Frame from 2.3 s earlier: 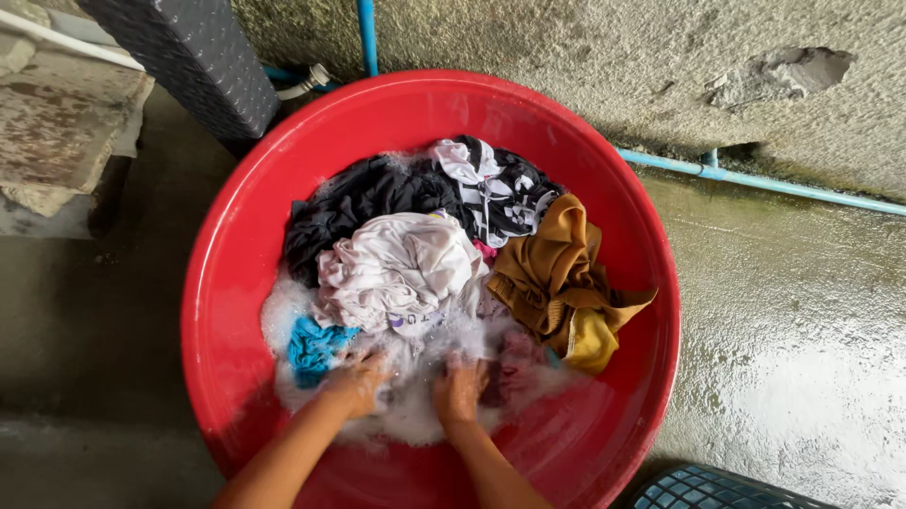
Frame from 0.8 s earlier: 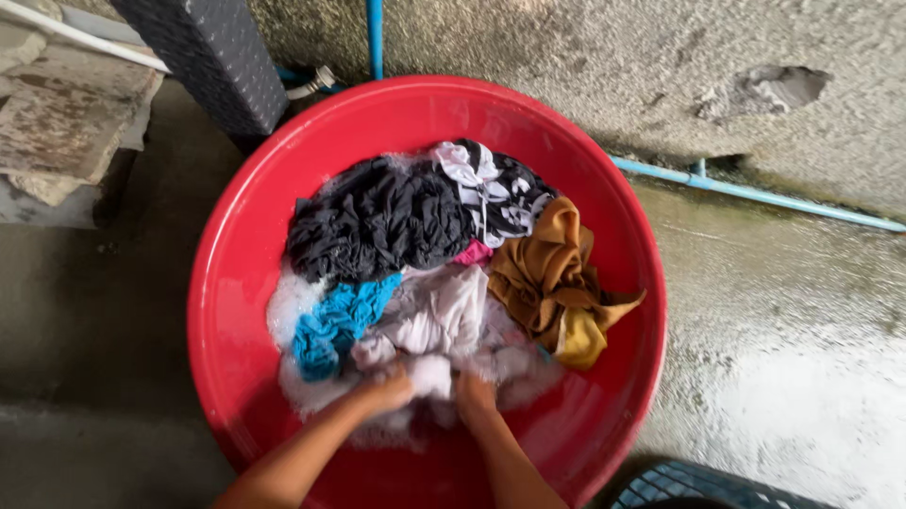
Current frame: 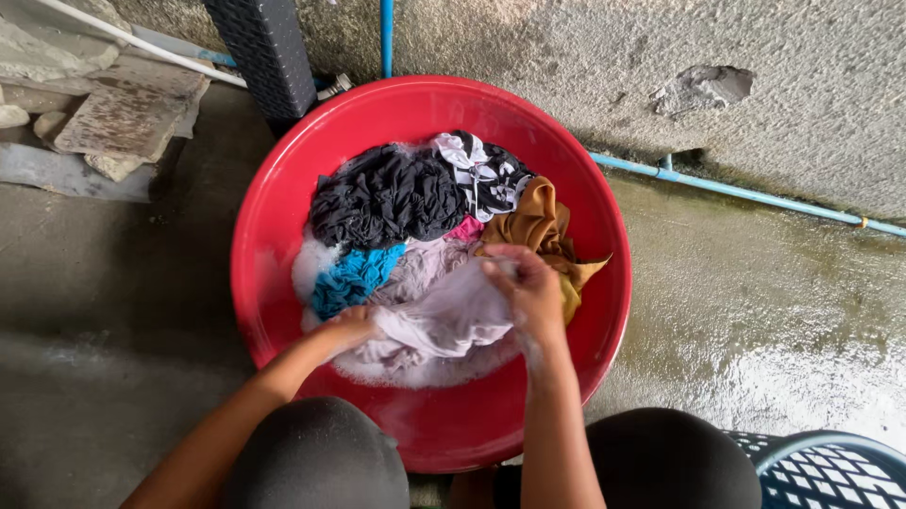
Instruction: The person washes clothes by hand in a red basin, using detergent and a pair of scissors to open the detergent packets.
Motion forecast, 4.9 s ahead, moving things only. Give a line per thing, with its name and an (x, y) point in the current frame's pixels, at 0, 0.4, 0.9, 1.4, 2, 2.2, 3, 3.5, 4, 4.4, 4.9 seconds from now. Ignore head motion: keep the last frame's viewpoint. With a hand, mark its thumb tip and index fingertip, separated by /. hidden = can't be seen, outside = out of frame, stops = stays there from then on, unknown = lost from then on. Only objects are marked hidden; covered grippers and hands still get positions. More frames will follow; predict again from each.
white printed shirt: (442, 317) (441, 323) (398, 318) (418, 349) (385, 337) stops
mustard brown garment: (545, 233) (545, 233) (545, 233) (545, 233) (545, 233) (545, 233) (545, 233) (545, 233) (545, 233) (545, 233) (524, 287)
black garment: (385, 198) (385, 198) (385, 198) (385, 198) (385, 198) (380, 189) (352, 207) (378, 220) (382, 212) (377, 229) (382, 214)
left hand: (396, 330)/(398, 317) (392, 360)/(422, 316) (364, 334)/(368, 317) (395, 381)/(405, 358) (388, 310)/(391, 297) (379, 256)/(391, 199) (413, 270)/(430, 216) (417, 220)/(410, 182) (366, 234)/(383, 215) (402, 308)/(393, 242) (429, 310)/(432, 259)
right hand: (491, 274)/(492, 263) (412, 372)/(416, 340) (425, 329)/(426, 304) (444, 327)/(473, 302) (433, 263)/(427, 239) (440, 242)/(416, 202) (438, 220)/(453, 192) (433, 231)/(449, 207) (429, 252)/(433, 219) (405, 293)/(401, 283) (477, 279)/(515, 268)

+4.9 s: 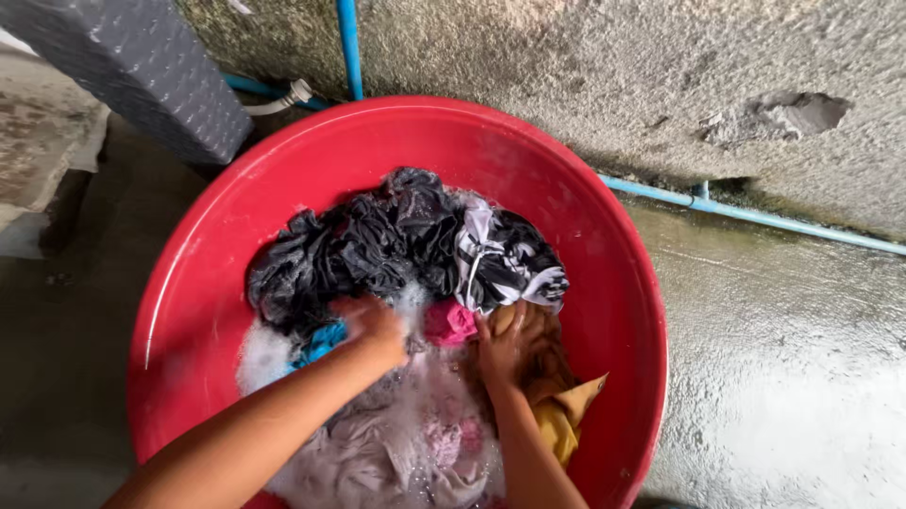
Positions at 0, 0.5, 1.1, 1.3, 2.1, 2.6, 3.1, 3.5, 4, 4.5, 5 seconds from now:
white printed shirt: (365, 455) (365, 455) (365, 455) (365, 455) (402, 438) (375, 428) (381, 413) (413, 422) outside outside outside
mustard brown garment: (538, 368) (532, 351) (530, 322) (521, 301) (544, 302) stops
black garment: (354, 252) (328, 240) stops
left hand: (418, 361)/(420, 295) (464, 353)/(493, 321) (465, 358)/(466, 317) (400, 375)/(383, 318) (404, 396)/(374, 339) (367, 399)/(351, 355) (375, 382)/(354, 356) (396, 383)/(382, 362) (434, 256)/(450, 257) (404, 260)/(362, 236) (282, 268)/(355, 243)
right hand: (475, 314)/(521, 298) (508, 348)/(535, 333) (482, 298)/(535, 285) (454, 278)/(482, 252) (416, 369)/(444, 332) (386, 426)/(394, 382) (379, 371)/(391, 342) (425, 341)/(421, 318) (432, 282)/(419, 300) (509, 231)/(447, 212) (480, 251)/(442, 218)

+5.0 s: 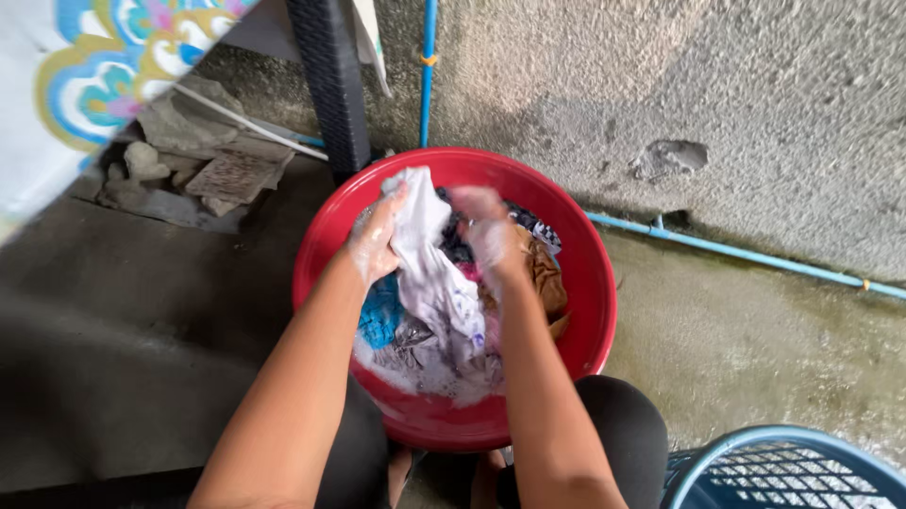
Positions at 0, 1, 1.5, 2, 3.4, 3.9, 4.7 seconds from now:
white printed shirt: (432, 262) (442, 251) (449, 270) (444, 256) (444, 246) (458, 277) (464, 289)
left hand: (402, 188)/(426, 193) (428, 199)/(439, 220) (414, 190)/(454, 227) (369, 178)/(408, 214) (384, 154)/(461, 178) (479, 227)/(486, 236) (490, 257)/(490, 262)
right hand: (477, 199)/(463, 195) (426, 225)/(427, 222) (499, 235)/(506, 199) (497, 210)/(478, 204) (516, 242)/(504, 241) (497, 196)/(492, 213) (512, 223)/(519, 232)

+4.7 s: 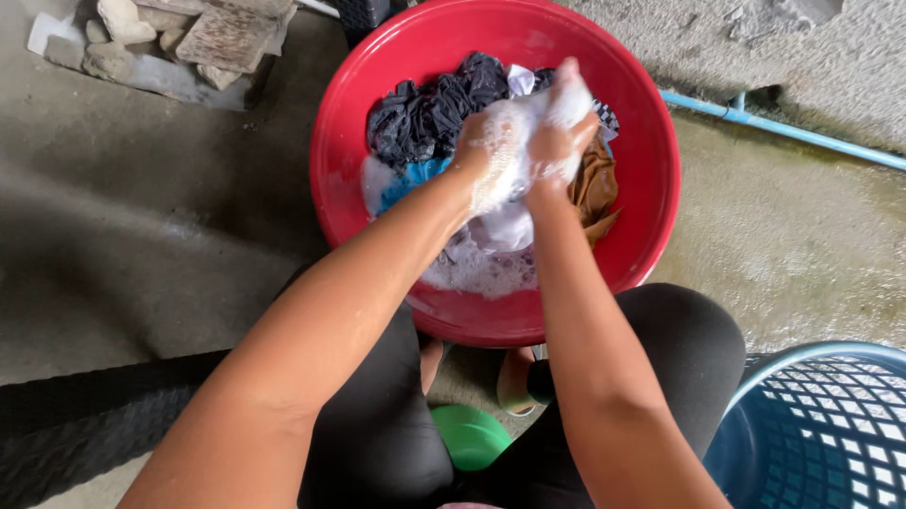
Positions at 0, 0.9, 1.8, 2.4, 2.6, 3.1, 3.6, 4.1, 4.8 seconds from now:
white printed shirt: (512, 170) (506, 116) (519, 147) (491, 109) (505, 125) (493, 146) (505, 124) (483, 109) (498, 123)
left hand: (539, 127)/(538, 135) (475, 18)/(485, 30) (511, 31)/(544, 77) outside/(513, 28) outside/(501, 46) (515, 43)/(550, 102) outside/(570, 27) (490, 64)/(500, 81) (364, 1)/(471, 38)
right hand: (571, 80)/(578, 94) (587, 105)/(562, 103) (595, 77)/(590, 78) (535, 155)/(536, 142) (591, 86)/(576, 60) (480, 96)/(484, 73) (529, 133)/(527, 107) (540, 20)/outside (642, 68)/(628, 66)

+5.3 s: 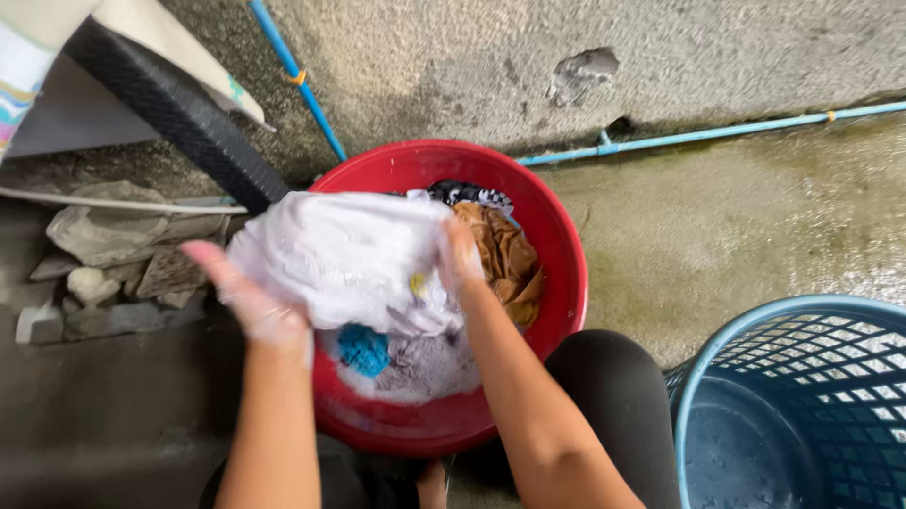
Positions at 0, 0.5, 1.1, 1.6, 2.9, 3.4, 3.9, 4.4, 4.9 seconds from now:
white printed shirt: (354, 262) (371, 288) (379, 263) (372, 273) (343, 286) (360, 293) (375, 291) (373, 260) (375, 275)
left hand: (191, 256)/(283, 211) (376, 261)/(364, 255) (230, 259)/(321, 227) (232, 265)/(316, 226) (199, 268)/(311, 221) (357, 261)/(346, 258) (360, 254)/(371, 248) (256, 178)/(345, 165) (357, 223)/(378, 234)
right hand: (448, 225)/(429, 224) (382, 222)/(372, 224) (450, 207)/(455, 191) (436, 220)/(419, 209) (420, 268)/(416, 257) (339, 276)/(346, 273) (368, 236)/(373, 237) (400, 240)/(395, 220) (354, 205)/(345, 203)

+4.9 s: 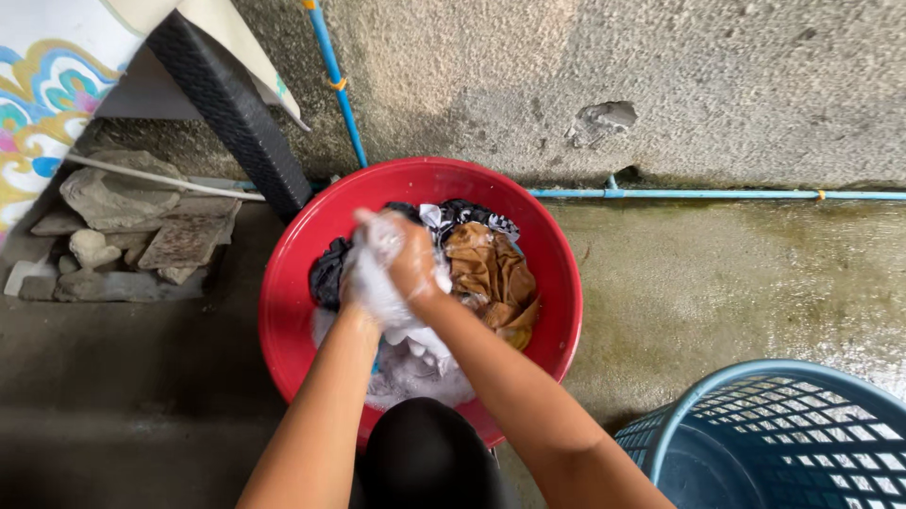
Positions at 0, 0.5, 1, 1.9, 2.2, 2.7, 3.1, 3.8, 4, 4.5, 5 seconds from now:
white printed shirt: (389, 283) (409, 286) (417, 243) (413, 278) (400, 252) (392, 269) (404, 274) (388, 269) (414, 274) (412, 282) (403, 282)
left hand: (380, 232)/(396, 245) (372, 219)/(400, 223) (369, 205)/(430, 208) (411, 226)/(423, 226) (287, 189)/(358, 201) (294, 190)/(381, 218) (351, 208)/(399, 213) (383, 212)/(425, 225) (368, 203)/(432, 220) (359, 204)/(427, 236) (367, 238)/(386, 244)
right hand: (383, 215)/(374, 212) (412, 220)/(427, 210) (419, 200)/(421, 192) (412, 242)/(411, 233) (490, 177)/(491, 182) (463, 297)/(463, 283) (379, 231)/(382, 230) (390, 232)/(386, 222) (435, 199)/(418, 198) (443, 296)/(438, 264) (395, 260)/(399, 252)

